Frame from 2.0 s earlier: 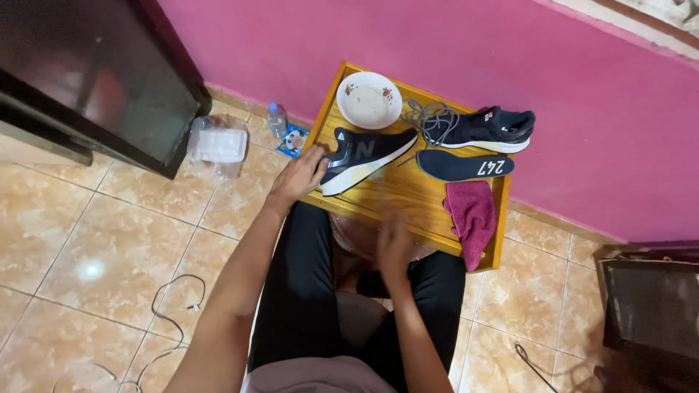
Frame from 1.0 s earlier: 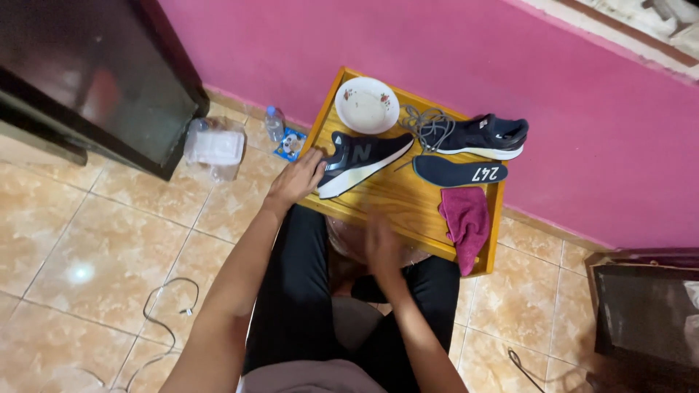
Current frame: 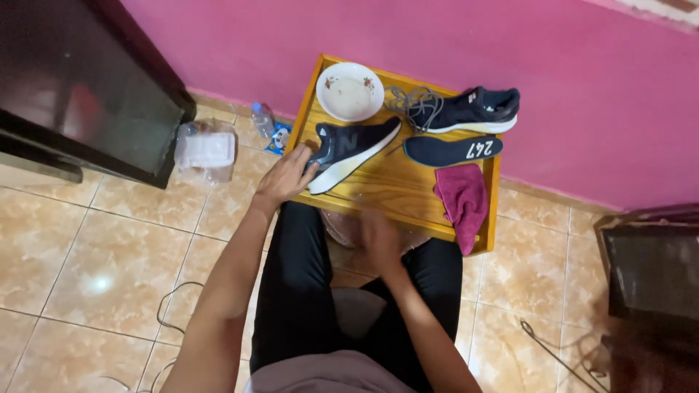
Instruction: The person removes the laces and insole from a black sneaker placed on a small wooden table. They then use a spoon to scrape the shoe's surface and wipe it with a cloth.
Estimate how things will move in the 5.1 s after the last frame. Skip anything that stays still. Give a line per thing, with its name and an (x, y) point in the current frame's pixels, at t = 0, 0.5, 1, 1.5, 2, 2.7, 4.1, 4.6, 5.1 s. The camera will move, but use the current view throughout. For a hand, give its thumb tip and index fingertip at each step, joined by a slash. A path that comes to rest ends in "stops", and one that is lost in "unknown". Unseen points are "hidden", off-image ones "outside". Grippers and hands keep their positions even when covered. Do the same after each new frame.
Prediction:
black sneaker with white sole: (348, 150) (349, 155) (346, 154) (348, 164) (344, 157) stops
toothbrush: (362, 203) (361, 206) (406, 169) (390, 182) (406, 165) (382, 183) (317, 211) (339, 207) (353, 188)
left hand: (316, 166)/(311, 158) (313, 169)/(308, 161) (314, 165)/(308, 153) (312, 168)/(312, 156) (307, 165)/(302, 154) (305, 164)/(300, 155) (303, 161)/(300, 159) stops
right hand: (362, 221)/(363, 211) (364, 222)/(362, 220) (409, 195)/(407, 183) (395, 203)/(394, 201) (408, 187)/(407, 177) (381, 206)/(385, 195) (326, 232)/(323, 225) (341, 224)/(341, 228) (360, 217)/(358, 214)

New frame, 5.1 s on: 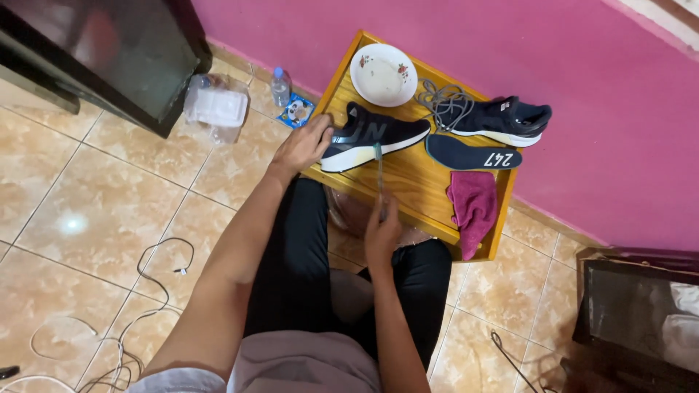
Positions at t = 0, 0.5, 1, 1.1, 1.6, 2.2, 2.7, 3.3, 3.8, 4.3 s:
toothbrush: (380, 171) (370, 182) (347, 186) (376, 178) (353, 178) (369, 177) (348, 179) (332, 190) (346, 180) (368, 173)
left hand: (330, 130)/(328, 129) (327, 138)/(330, 127) (331, 146)/(330, 134) (334, 148)/(332, 133) (334, 140)/(327, 132) (333, 132)/(326, 132) stops
right hand: (381, 201)/(379, 198) (379, 204)/(381, 191) (354, 213)/(350, 206) (377, 210)/(375, 204) (360, 209)/(356, 207) (376, 203)/(373, 201) (357, 212)/(356, 201) (344, 218)/(342, 203) (351, 210)/(353, 193) (370, 205)/(372, 192)

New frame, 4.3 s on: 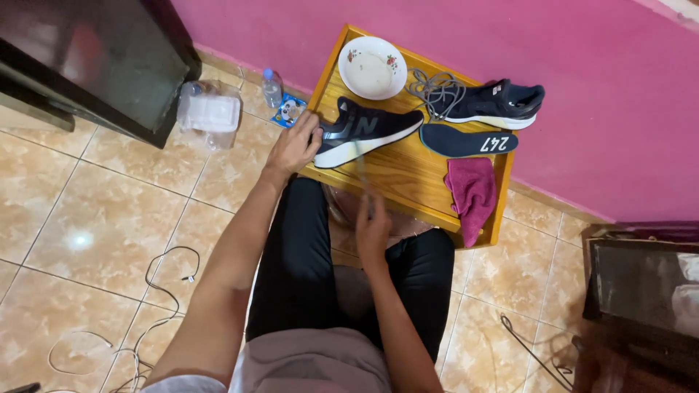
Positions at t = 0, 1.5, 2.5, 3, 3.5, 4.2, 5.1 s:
toothbrush: (362, 170) (352, 174) (361, 171) (433, 140) (418, 146) (355, 176) (340, 176)
right hand: (366, 202)/(367, 189) (354, 203)/(355, 190) (371, 200)/(368, 194) (430, 165)/(433, 152) (415, 172)/(413, 165) (357, 205)/(355, 199) (345, 208)/(342, 197)

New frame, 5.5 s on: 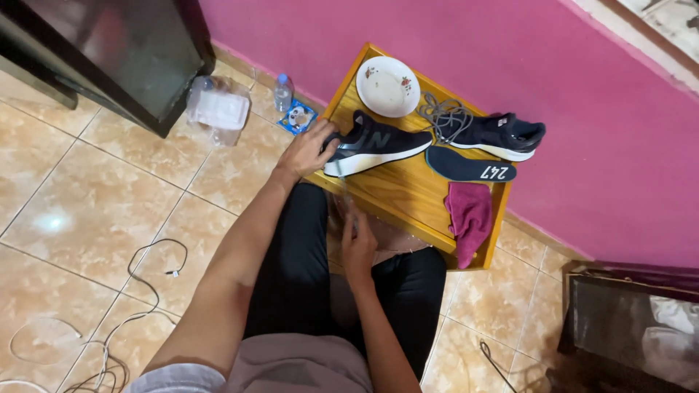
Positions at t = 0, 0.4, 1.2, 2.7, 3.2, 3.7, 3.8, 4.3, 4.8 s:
toothbrush: (345, 190) (364, 187) (347, 190) (386, 188) (398, 181) (415, 175) (404, 180) (380, 187) (373, 187)
right hand: (350, 219)/(351, 203) (359, 221)/(360, 205) (352, 223)/(354, 207) (383, 213)/(385, 206) (400, 204)/(400, 194) (413, 197)/(413, 192) (403, 205)/(404, 196) (379, 214)/(379, 205) (371, 214)/(375, 204)

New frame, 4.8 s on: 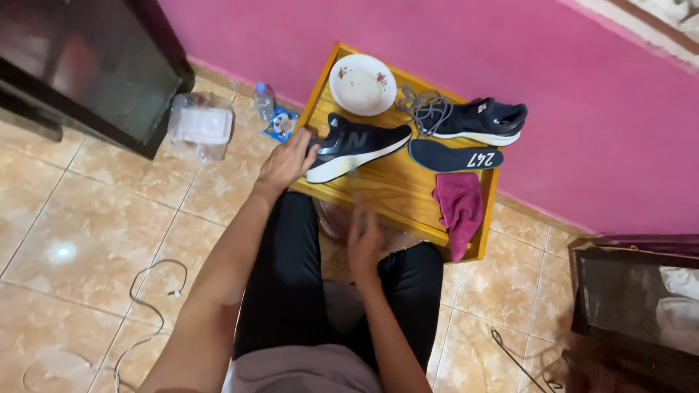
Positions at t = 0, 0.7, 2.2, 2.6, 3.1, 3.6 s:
black sneaker with white sole: (353, 145) (357, 147) (355, 180) (352, 184) (355, 187) (363, 187)
toothbrush: (356, 188) (335, 200) (375, 220) (369, 226) (372, 225) (378, 230)
left hand: (318, 148)/(312, 138) (323, 148)/(316, 138) (342, 202)/(314, 187) (342, 218)/(302, 178) (338, 228)/(323, 191) (344, 224)/(332, 190)
right hand: (357, 215)/(361, 204) (344, 228)/(342, 216) (385, 252)/(384, 230) (375, 252)/(376, 235) (377, 254)/(378, 235) (381, 257)/(381, 237)

